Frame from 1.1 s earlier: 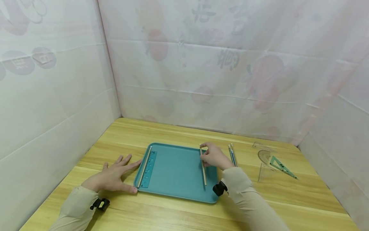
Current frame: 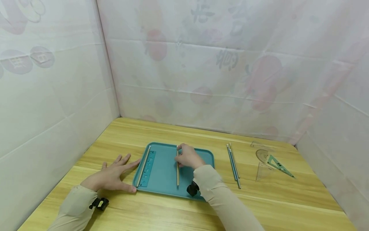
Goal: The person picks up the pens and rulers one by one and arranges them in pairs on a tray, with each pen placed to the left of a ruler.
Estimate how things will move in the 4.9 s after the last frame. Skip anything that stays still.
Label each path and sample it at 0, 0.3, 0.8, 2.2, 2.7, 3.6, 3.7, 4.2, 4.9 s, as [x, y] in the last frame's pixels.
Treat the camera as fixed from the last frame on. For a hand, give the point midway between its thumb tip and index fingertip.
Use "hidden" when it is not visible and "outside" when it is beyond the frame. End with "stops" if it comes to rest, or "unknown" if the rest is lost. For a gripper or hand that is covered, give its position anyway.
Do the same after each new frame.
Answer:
natural wood pencil: [178, 166] [170, 167] [160, 168] [152, 169] stops
right hand: [181, 154] [174, 154] [165, 156] [156, 163] [156, 163] [161, 157] [162, 158] [172, 162] [192, 161]

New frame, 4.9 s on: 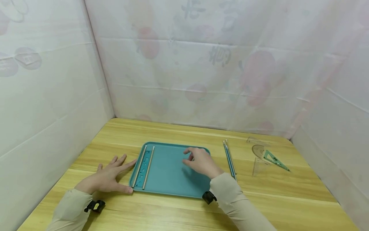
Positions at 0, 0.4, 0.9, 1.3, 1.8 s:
right hand: [188, 159] [197, 160] [208, 158] [216, 158] unknown

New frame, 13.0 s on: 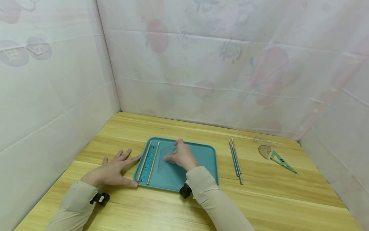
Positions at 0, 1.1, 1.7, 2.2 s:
right hand: [174, 152] [170, 158] [170, 158] unknown

